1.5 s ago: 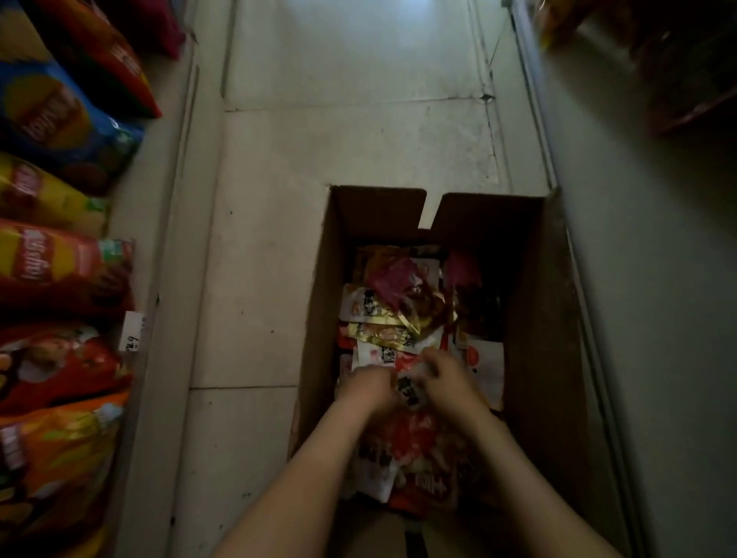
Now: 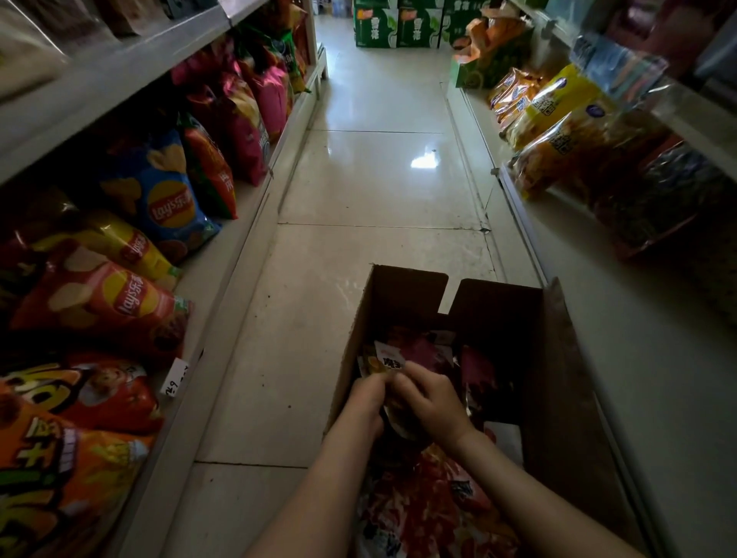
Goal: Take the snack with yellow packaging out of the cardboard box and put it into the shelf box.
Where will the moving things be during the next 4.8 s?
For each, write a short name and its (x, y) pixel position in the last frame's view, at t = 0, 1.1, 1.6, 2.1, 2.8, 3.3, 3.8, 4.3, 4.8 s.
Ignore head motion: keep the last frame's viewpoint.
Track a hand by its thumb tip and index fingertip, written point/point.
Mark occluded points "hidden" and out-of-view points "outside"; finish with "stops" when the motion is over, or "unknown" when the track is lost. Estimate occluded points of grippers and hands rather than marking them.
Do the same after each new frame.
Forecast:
bunch of yellow snack packets: (395, 397) (399, 410) (392, 409) (401, 407) (409, 420) (430, 388) outside hidden hidden
left hand: (403, 376)/(405, 380) (388, 407)/(390, 397) (385, 407)/(388, 407) (396, 409)/(400, 408) (397, 413)/(404, 409) (414, 392)/(421, 384) unknown
right hand: (392, 373)/(393, 391) (455, 382)/(442, 347) (416, 415)/(419, 371) (400, 409)/(427, 403) (422, 387)/(424, 386) (453, 361)/(452, 364) unknown

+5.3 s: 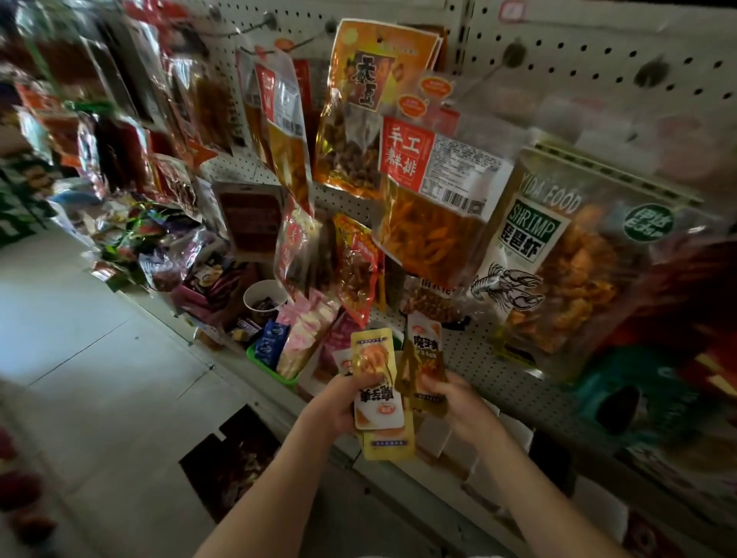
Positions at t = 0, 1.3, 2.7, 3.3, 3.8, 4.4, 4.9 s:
bunch of yellow snack packets: (383, 389) (350, 394) (361, 429) (376, 439) (376, 427) (374, 440) (381, 437)
left hand: (383, 382)/(385, 381) (361, 393)/(361, 385) (370, 422)/(368, 419) (385, 437)/(384, 431) (378, 417)/(387, 419) (374, 429)/(375, 427) (380, 427)/(384, 428)
right hand: (414, 381)/(413, 373) (393, 377)/(394, 360) (409, 424)/(409, 414) (413, 417)/(426, 405) (376, 440)/(389, 425) (426, 398)/(423, 398) (414, 408)/(414, 404)

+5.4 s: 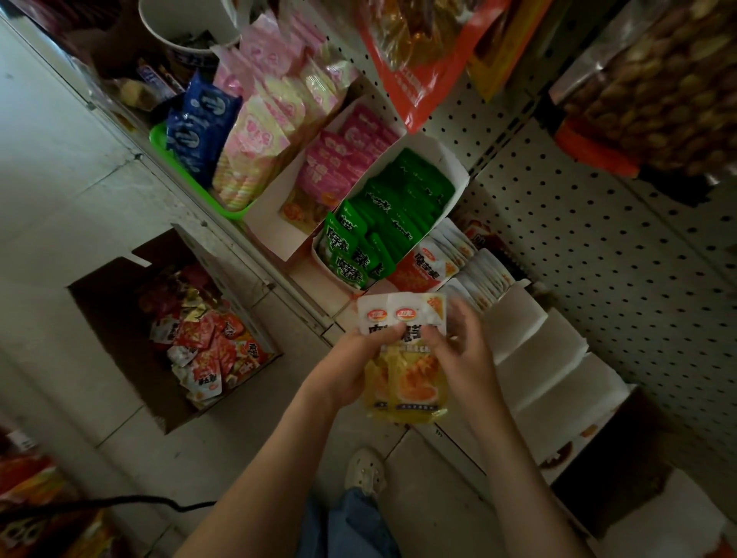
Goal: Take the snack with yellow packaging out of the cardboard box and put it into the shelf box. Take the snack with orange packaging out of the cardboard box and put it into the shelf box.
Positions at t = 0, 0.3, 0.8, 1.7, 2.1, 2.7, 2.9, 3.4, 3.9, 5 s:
bunch of yellow snack packets: (404, 359) (414, 366) (421, 358) (452, 329) (439, 329) (443, 319) (441, 314) (439, 319) hidden hidden
bunch of orange snack packets: (201, 337) (201, 337) (201, 337) (201, 337) (201, 337) (201, 337) (201, 337) (201, 337) (201, 337) (183, 326)
left hand: (407, 329)/(413, 325) (430, 328)/(437, 348) (434, 329)/(433, 341) (397, 322)/(408, 310) (415, 345)/(425, 336) (427, 353)/(438, 331) (427, 344)/(435, 330) (346, 316)/(345, 306) (163, 351)/(166, 342) (144, 334)/(147, 332)
right hand: (421, 324)/(439, 297) (409, 345)/(418, 321) (435, 332)/(439, 310) (462, 318)/(482, 296) (438, 330)/(448, 316) (433, 329)/(459, 316) (437, 332)/(472, 319) (356, 338)/(386, 306) (194, 332)/(201, 310) (197, 322)/(181, 312)

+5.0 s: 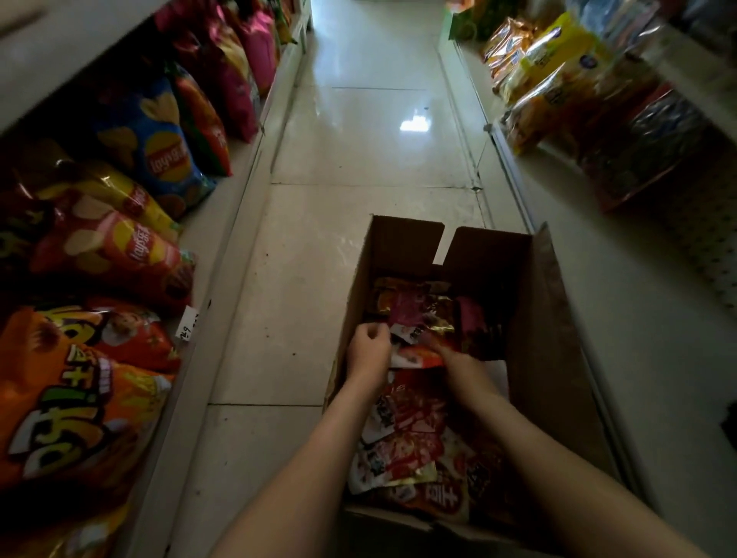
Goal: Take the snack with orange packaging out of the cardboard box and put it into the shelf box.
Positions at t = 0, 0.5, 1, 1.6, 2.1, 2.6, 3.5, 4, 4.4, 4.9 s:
bunch of orange snack packets: (409, 354) (378, 326) (392, 337) (392, 343) (389, 368) (390, 317) hidden hidden hidden hidden
left hand: (383, 321)/(380, 324) (405, 316)/(408, 330) (403, 343)/(416, 328) (406, 344)/(402, 346) (381, 354)/(368, 347) (393, 301)/(397, 288) unknown
right hand: (432, 363)/(422, 336) (405, 358)/(397, 336) (442, 318)/(414, 343) (411, 393)/(415, 357) (398, 458)/(380, 403) (420, 350)/(420, 353) unknown

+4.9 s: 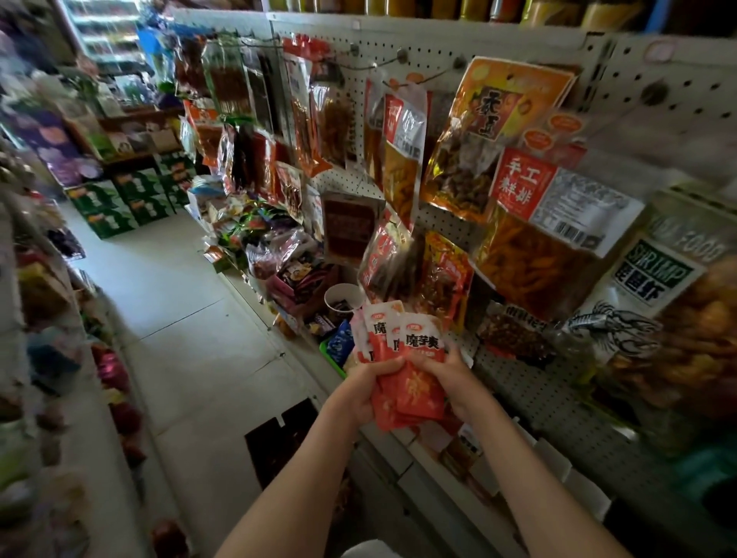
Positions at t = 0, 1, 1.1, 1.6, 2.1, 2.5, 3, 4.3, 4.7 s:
bunch of orange snack packets: (403, 368) (377, 353) (379, 351) (382, 362) (380, 416) (399, 429) (399, 424) (416, 439) (410, 438)
left hand: (412, 364)/(404, 362) (356, 332)/(373, 339) (351, 334)/(369, 337) (388, 349)/(394, 353) (389, 408)/(388, 410) (404, 421)/(405, 421) (409, 421)/(408, 416) (418, 428)/(423, 436) (414, 426)/(417, 428)
right hand: (404, 353)/(425, 339) (388, 338)/(389, 328) (391, 337)/(394, 328) (378, 352)/(382, 339) (388, 411)/(409, 386) (425, 431)/(433, 419) (455, 408)/(460, 411) (416, 422)/(429, 386) (415, 421)/(420, 407)

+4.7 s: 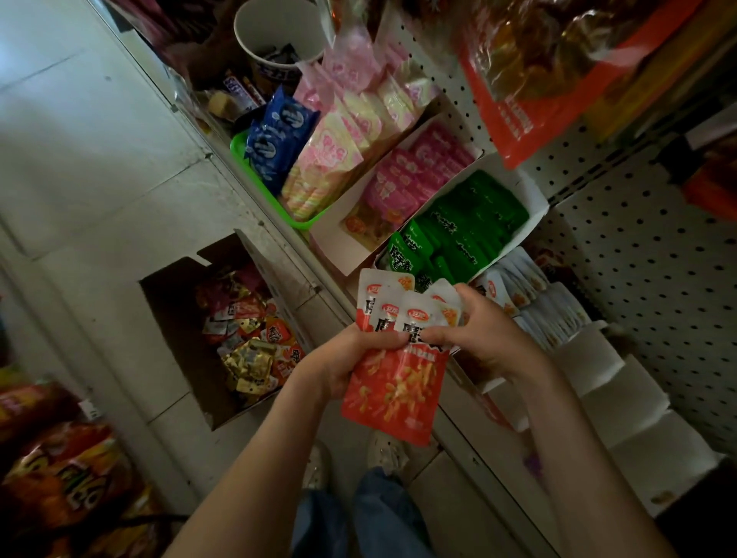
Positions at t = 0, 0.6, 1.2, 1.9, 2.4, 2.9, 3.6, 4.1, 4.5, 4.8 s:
bunch of orange snack packets: (398, 359) (397, 368) (401, 310) (412, 336) (395, 361) (395, 354) (433, 353) (469, 316) (462, 321) (461, 323)
left hand: (409, 343)/(415, 334) (411, 326)/(418, 346) (416, 280)/(421, 283) (435, 312)/(434, 315) (417, 323)/(426, 342) (421, 320)/(415, 335) (431, 339)/(423, 347) (424, 337)/(421, 322) (426, 347)/(429, 325) (420, 338)/(426, 334)
right hand: (414, 331)/(427, 300) (410, 352)/(412, 318) (480, 295)/(497, 297) (499, 302)/(502, 283) (418, 299)/(418, 280) (415, 299)/(419, 287) (443, 351)/(448, 331) (484, 308)/(505, 286) (477, 328)/(478, 317) (472, 320)/(490, 306)

